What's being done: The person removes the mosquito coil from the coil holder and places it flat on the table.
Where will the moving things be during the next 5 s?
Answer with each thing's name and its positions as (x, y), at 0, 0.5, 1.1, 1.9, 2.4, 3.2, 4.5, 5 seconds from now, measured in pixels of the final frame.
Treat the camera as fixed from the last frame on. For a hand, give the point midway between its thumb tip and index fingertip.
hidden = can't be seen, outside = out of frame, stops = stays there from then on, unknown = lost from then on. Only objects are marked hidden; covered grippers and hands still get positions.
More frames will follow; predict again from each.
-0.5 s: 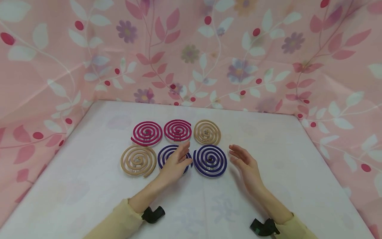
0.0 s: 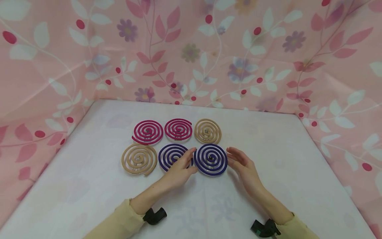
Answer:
purple mosquito coil: (211, 159) (211, 159) (212, 159) (212, 158) (213, 156) (226, 132) (240, 110) (243, 114)
left hand: (195, 158) (196, 160) (197, 159) (197, 159) (195, 155) (207, 130) (219, 107) (224, 113)
right hand: (228, 155) (228, 158) (227, 158) (229, 157) (229, 155) (242, 133) (255, 109) (257, 115)

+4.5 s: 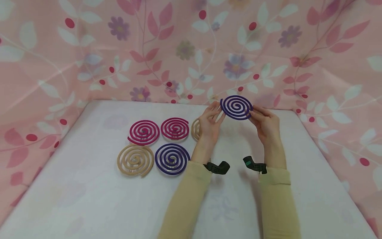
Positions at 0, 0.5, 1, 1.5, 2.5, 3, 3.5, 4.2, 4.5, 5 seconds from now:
purple mosquito coil: (237, 108) (240, 112) (237, 115) (237, 121) (235, 123) stops
left hand: (215, 105) (220, 111) (221, 115) (227, 123) (225, 124) (225, 126) (226, 125) (194, 116) (188, 117) (187, 121)
right hand: (251, 107) (254, 113) (252, 115) (250, 121) (248, 123) (247, 124) (247, 124) (240, 109) (237, 110) (229, 117)

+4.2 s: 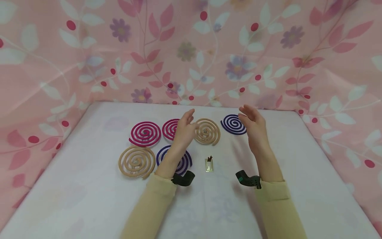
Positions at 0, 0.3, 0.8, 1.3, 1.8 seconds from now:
left hand: (195, 116) (189, 118) (188, 122) (189, 123) (190, 125)
right hand: (242, 109) (239, 111) (231, 118) (226, 124) (224, 126)

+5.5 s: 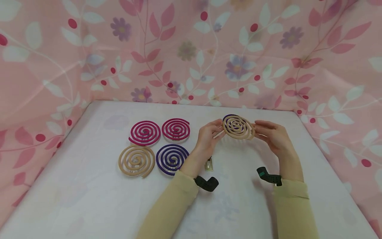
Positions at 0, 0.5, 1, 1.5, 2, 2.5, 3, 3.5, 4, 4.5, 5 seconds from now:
beige mosquito coil: (238, 128) (243, 137) (241, 145) (241, 147) (241, 146) (239, 141) stops
left hand: (220, 125) (225, 134) (228, 141) (229, 141) (232, 141) (229, 139) (229, 139) (228, 139) (229, 138) (208, 134) (162, 135)
right hand: (255, 124) (260, 131) (256, 138) (257, 139) (257, 137) (255, 133) (254, 133) (253, 133) (253, 131) (237, 118) (211, 130)

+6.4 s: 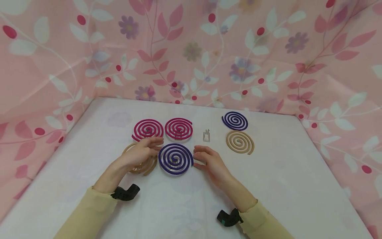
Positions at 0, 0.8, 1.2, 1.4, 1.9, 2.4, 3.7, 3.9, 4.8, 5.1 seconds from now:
purple mosquito coil: (175, 159) (175, 158) (176, 158) (176, 157) (176, 156) (179, 153) (202, 144) (216, 143) (246, 153) (246, 160)
left hand: (159, 146) (158, 151) (159, 151) (159, 151) (159, 150) (161, 146) (180, 137) (194, 136) (228, 148) (229, 155)
right hand: (194, 152) (191, 155) (191, 155) (191, 155) (191, 153) (196, 148) (217, 141) (232, 139) (261, 146) (260, 153)

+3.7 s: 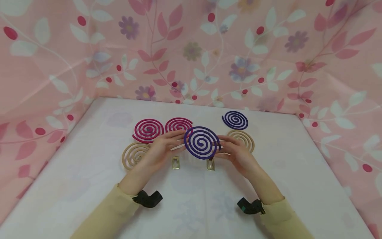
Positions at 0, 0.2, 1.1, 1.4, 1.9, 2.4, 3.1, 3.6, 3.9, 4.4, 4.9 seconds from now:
purple mosquito coil: (202, 143) (216, 142) (246, 152) (246, 159) (247, 166) stops
left hand: (180, 136) (194, 135) (228, 147) (229, 154) (232, 159) (232, 160) (232, 160) (233, 159) (232, 157) (220, 136) (164, 111)
right hand: (217, 140) (231, 138) (261, 146) (260, 152) (261, 158) (262, 158) (262, 155) (262, 155) (264, 151) (259, 130) (232, 110)

